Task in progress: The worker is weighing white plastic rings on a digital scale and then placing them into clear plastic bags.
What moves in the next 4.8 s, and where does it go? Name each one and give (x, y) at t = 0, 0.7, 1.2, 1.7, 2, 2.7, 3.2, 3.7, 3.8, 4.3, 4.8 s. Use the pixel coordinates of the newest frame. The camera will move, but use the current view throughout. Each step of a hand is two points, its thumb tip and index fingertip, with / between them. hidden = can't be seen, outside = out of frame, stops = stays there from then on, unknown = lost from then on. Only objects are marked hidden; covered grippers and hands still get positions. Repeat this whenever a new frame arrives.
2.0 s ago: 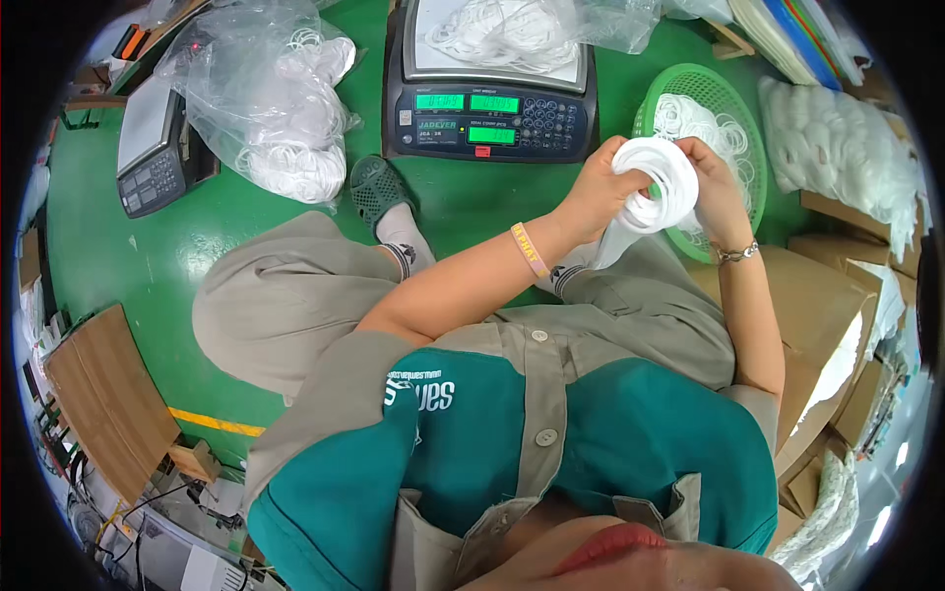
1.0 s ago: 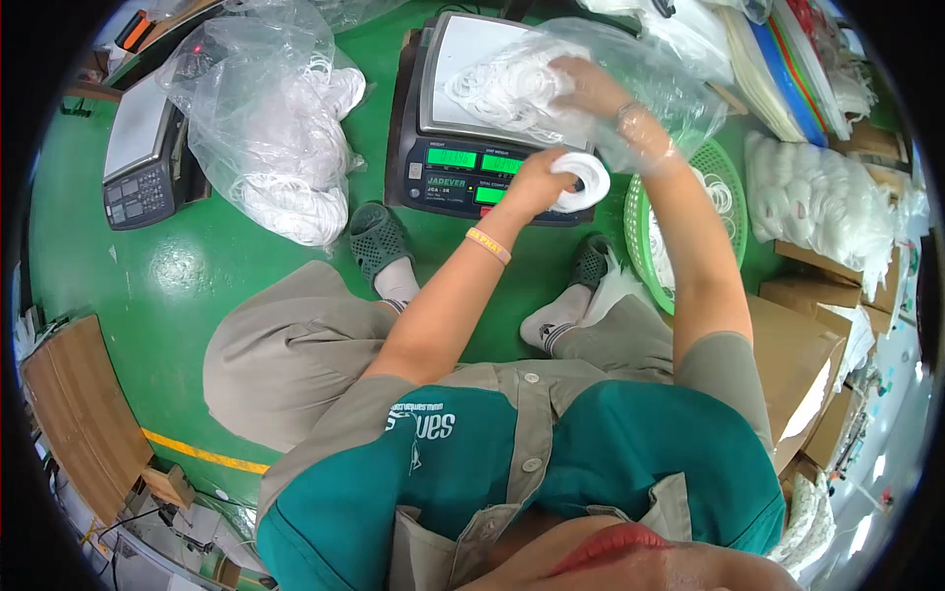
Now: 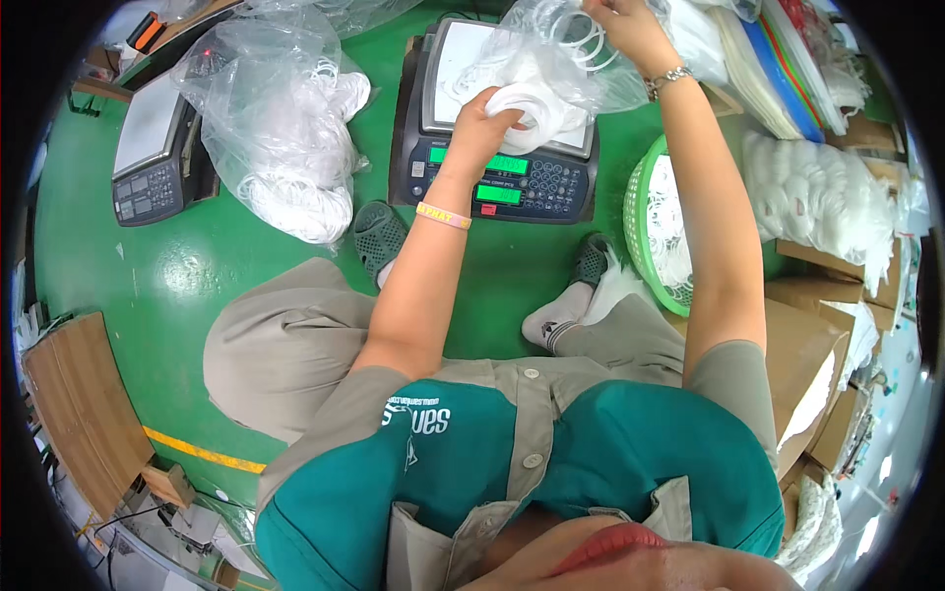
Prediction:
stack of white plastic rings: (523, 117) (669, 269) (722, 257) (755, 253) (742, 230) hidden hidden hidden hidden hidden hidden
clear plastic bag of white rings: (539, 66) (539, 66) (539, 66) (565, 103) (528, 134) (272, 180) (294, 107) stops
clear plastic bag: hidden hidden hidden hidden hidden hidden hidden (630, 308) (635, 315) (727, 276) (635, 220)
a few white plastic rings: (580, 35) (652, 281) hidden hidden hidden hidden hidden hidden hidden hidden hidden
left hand: (521, 115)/(520, 95) (662, 261)/(672, 242) (617, 217)/(600, 172) (569, 77)/(563, 58) unknown
right hand: (593, 6)/(591, 10) (695, 236)/(680, 239) (727, 255)/(728, 240) (765, 256)/(766, 235) (748, 234)/(756, 219) (650, 299)/(648, 304) (594, 282)/(592, 281) (637, 374)/(637, 369) (644, 382)/(645, 377) (801, 346)/(794, 335) (691, 295)/(716, 269)

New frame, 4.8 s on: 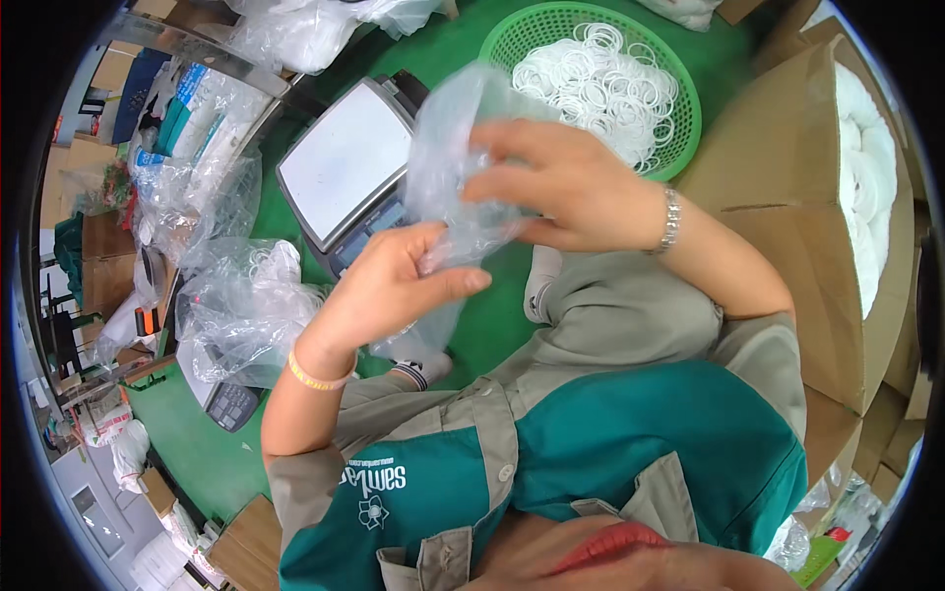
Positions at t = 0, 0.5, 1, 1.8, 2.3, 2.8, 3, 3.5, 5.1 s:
clear plastic bag: (458, 185) (452, 295) (451, 232) (454, 233) (446, 186) (484, 209) (481, 214) (473, 213) (465, 212)
handful of white plastic rings: hidden hidden (532, 73) (532, 73) (526, 102) (527, 86) (487, 196) (508, 191) (495, 207)
left hand: (459, 268)/(448, 263) (403, 247)/(406, 216) (389, 206)/(402, 199) (375, 196)/(382, 186) (379, 179)/(365, 143) (445, 158)/(440, 104) (468, 219)/(476, 140) (420, 230)/(420, 157) (399, 219)/(401, 153)
right hand: (522, 212)/(492, 173) (525, 236)/(504, 213) (551, 190)/(537, 160) (529, 108)/(540, 56) (531, 119)/(534, 91) (560, 100)/(521, 92) (480, 208)/(469, 165) (591, 138)/(589, 134) (621, 123)/(632, 107)

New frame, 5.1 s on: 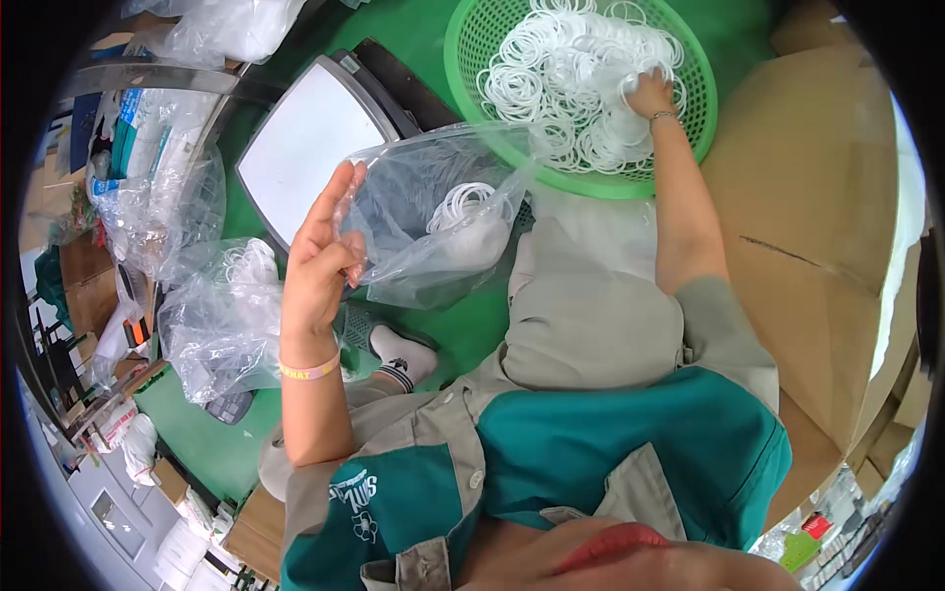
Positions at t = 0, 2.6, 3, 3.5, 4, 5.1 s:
clear plastic bag: (440, 211) (280, 121) (285, 149) (283, 155) (299, 162) (299, 162)
handful of white plastic rings: (470, 225) (296, 122) (297, 139) stops
handful of white plastic rings: hidden hidden (627, 123) (617, 134) (623, 131) outside
left hand: (355, 253)/(352, 165) (136, 249)/(90, 203) (87, 253)/(79, 231) (64, 256)/(57, 247) (157, 347)/(130, 321) (190, 377)/(172, 345)
right hand: (624, 91)/(638, 73) outside (618, 121)/(622, 74) (624, 124)/(621, 107) (618, 126)/(615, 107) outside

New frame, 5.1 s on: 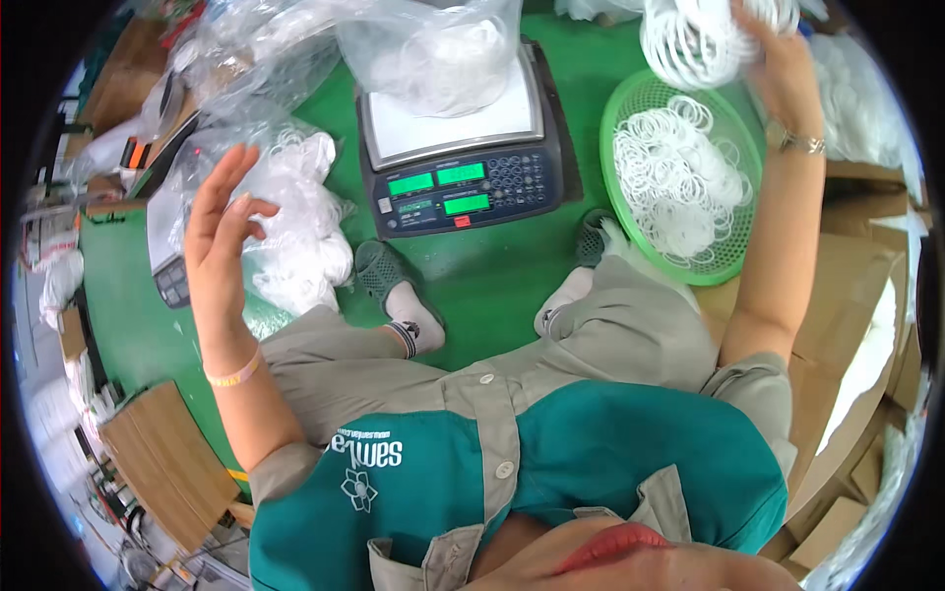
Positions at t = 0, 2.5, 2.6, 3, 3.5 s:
left hand: (244, 197)/(241, 149) (280, 160)/(297, 128) unknown
right hand: (743, 12)/outside (678, 142)/(678, 137) (695, 88)/(693, 80) unknown

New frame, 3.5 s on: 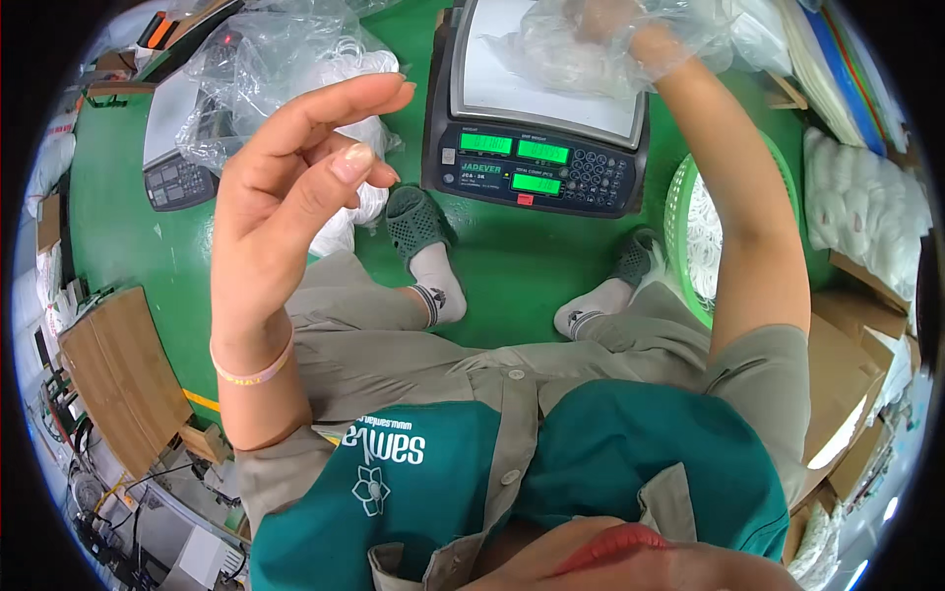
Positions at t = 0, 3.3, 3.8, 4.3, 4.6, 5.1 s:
clear plastic bag: (598, 47) (664, 76) (458, 207) (321, 252) (231, 234) (305, 120)
handful of white plastic rings: hidden hidden (417, 372) (369, 262) hidden hidden
a few white plastic rings: hidden hidden (651, 166) hidden (900, 346) hidden
right hand: (607, 17)/(613, 15) (716, 28)/(731, 26) (713, 123)/(720, 135) unknown

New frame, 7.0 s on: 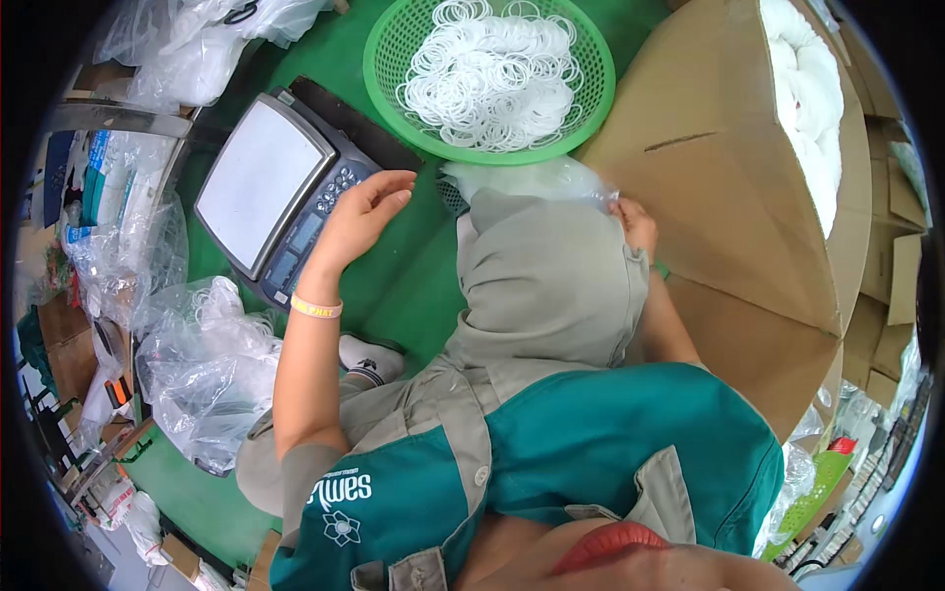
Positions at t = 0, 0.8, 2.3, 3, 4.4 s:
clear plastic bag: (546, 180) (380, 109) (326, 374) (333, 325) (361, 263)
left hand: (406, 195)/(412, 177) (244, 122)/(263, 129) (205, 489)/(175, 468) (233, 452)/(211, 446) (287, 313)/(297, 272)
right hand: (613, 207)/(617, 201) outside (814, 194)/(799, 141) (782, 102)/(733, 22) (502, 127)/(519, 86)

